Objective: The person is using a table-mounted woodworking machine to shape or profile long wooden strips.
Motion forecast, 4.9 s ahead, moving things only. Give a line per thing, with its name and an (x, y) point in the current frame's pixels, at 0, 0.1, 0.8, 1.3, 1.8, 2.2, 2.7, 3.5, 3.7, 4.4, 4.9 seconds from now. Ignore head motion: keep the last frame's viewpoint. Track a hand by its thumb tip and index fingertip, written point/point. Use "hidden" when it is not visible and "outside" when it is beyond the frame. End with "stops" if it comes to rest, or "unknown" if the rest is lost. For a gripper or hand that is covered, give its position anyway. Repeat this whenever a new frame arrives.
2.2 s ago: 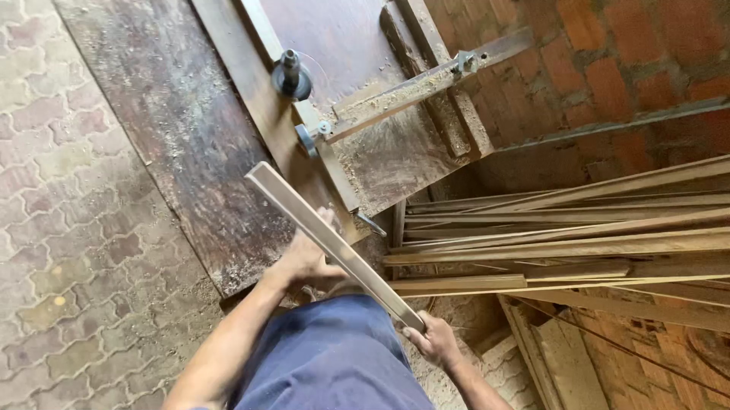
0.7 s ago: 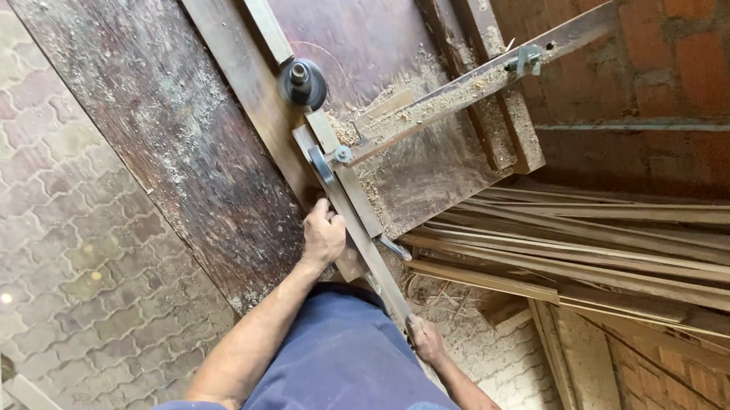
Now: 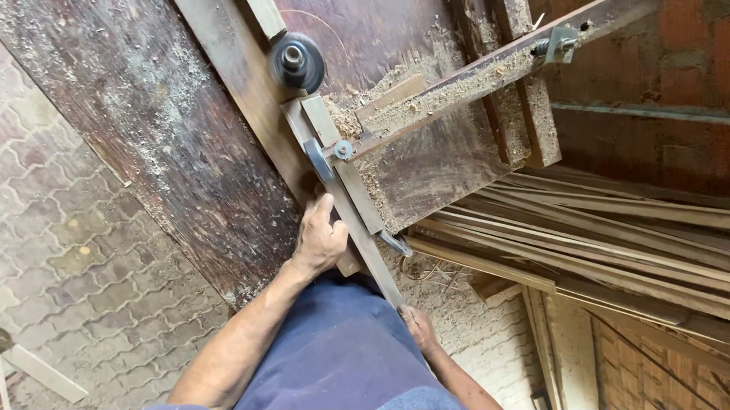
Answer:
long grooved wooden strip: (360, 237) (361, 237) (361, 236) (359, 230) (355, 223) (351, 216) (348, 209) (336, 194) (332, 188) (329, 180) (313, 171)
left hand: (335, 223)/(335, 219) (335, 224)/(337, 216) (333, 226)/(335, 211) (343, 241)/(333, 195) (333, 228)/(338, 207) (327, 221)/(329, 210) (341, 239)/(343, 213) (322, 217)/(322, 208) (315, 208)/(312, 204) (308, 191)/(314, 180) (288, 184)/(310, 132)
right hand: (402, 308)/(406, 325) (402, 307)/(408, 325) (404, 312)/(407, 329) (402, 305)/(405, 322) (398, 301)/(404, 318) (396, 296)/(399, 313) (393, 288)/(395, 306) (381, 274)/(385, 296) (377, 270)/(382, 294) (371, 258)/(381, 285) (358, 248)/(360, 277)

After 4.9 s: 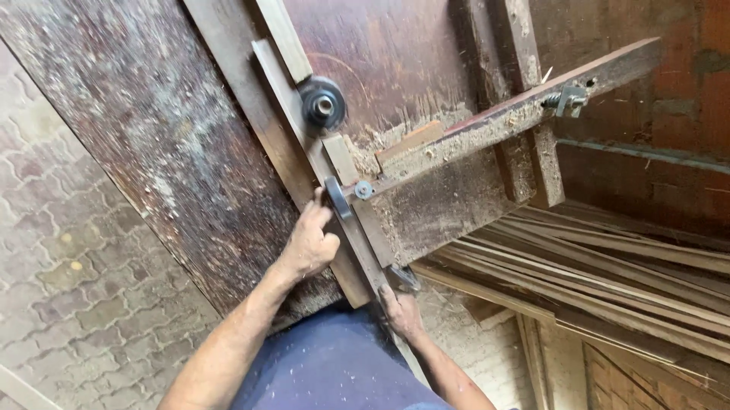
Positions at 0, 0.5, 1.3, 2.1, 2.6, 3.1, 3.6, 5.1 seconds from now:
long grooved wooden strip: (347, 222) (325, 184) (261, 89) (251, 60) (254, 64) (257, 57) (243, 47) (241, 16)
left hand: (330, 239)/(350, 193) outside outside outside outside outside outside outside
right hand: (385, 289)/(387, 317) (374, 281)/(376, 311) (338, 258)/(342, 258) (321, 225)/(325, 226) (314, 209)/(316, 214) (304, 212)/(309, 216) (334, 246)/(321, 245) (346, 266)/(336, 262)

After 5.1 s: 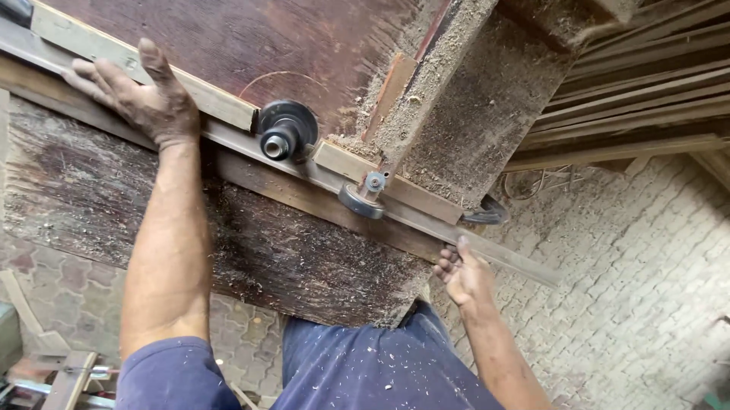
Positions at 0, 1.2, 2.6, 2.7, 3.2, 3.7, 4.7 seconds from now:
long grooved wooden strip: (245, 145) (223, 132) (195, 121) (191, 117) (148, 101) (176, 111) (148, 100)
left hand: (142, 54)/(82, 50) (91, 32)/(33, 19) (104, 20)/(48, 17) (96, 20)/(35, 18) (166, 55)/(148, 54) (151, 38)/(108, 35) (186, 57)/(157, 58)
right hand: (465, 241)/(454, 243) (412, 210)/(402, 215) (422, 219)/(414, 223) (418, 217)/(408, 221) (428, 224)/(418, 227) (429, 225)/(422, 229) (416, 216)/(407, 226)

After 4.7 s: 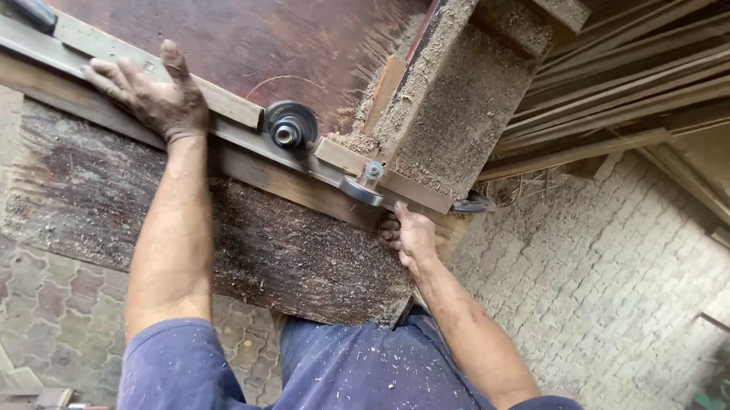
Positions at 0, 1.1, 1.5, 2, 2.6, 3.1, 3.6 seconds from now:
long grooved wooden strip: (131, 91) (130, 74) (65, 43) outside outside outside outside
left hand: (169, 49)/(139, 54) (171, 25)/(153, 25) (161, 21)/(154, 29) (124, 63)/(54, 17) outside outside outside
right hand: (400, 205)/(392, 216) (402, 197)/(391, 193) (317, 225)/(311, 225) (240, 104)/(230, 116) (192, 71)/(191, 81) (180, 63)/(180, 76) (184, 61)/(182, 71)

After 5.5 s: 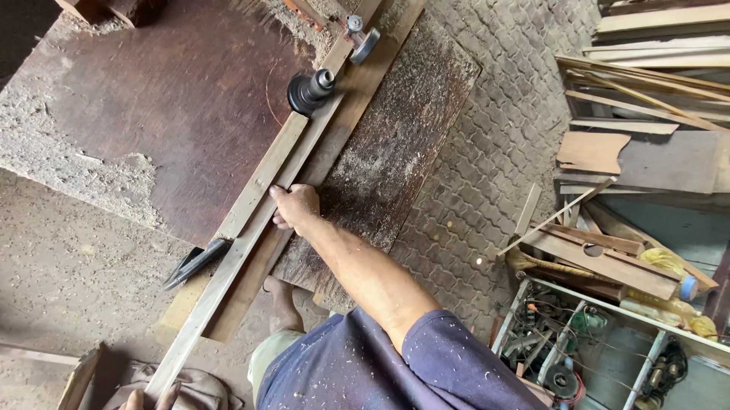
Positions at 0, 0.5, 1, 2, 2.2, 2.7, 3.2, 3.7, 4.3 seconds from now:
long grooved wooden strip: (196, 325) (203, 327) (201, 378) outside outside (476, 353) (484, 351) (526, 390) (483, 335)
right hand: (278, 189)/(295, 192) (280, 193)/(297, 197) (266, 257)/(279, 260) (532, 369)/(520, 357) (561, 339)/(554, 334) (580, 289)/(574, 280) (568, 271)/(559, 264) (532, 271)/(515, 259) (568, 113)/(561, 107)

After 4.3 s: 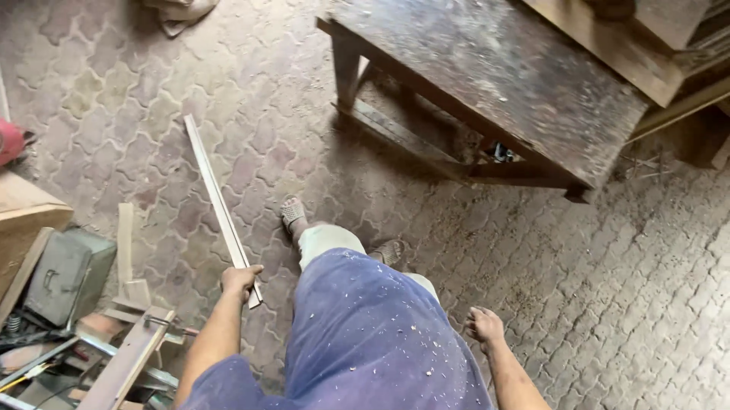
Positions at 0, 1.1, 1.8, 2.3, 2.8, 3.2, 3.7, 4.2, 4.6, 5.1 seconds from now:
long grooved wooden strip: (225, 219) hidden hidden (355, 170) stops
long pale wooden strip: hidden (727, 138) outside outside (704, 216) (557, 246) (548, 169) (553, 150) (720, 147) (684, 91)
right hand: (472, 307)/(475, 306) (557, 308)/(556, 306) outside outside outside outside (582, 101)/(591, 62) (708, 173)/(691, 148) outside outside

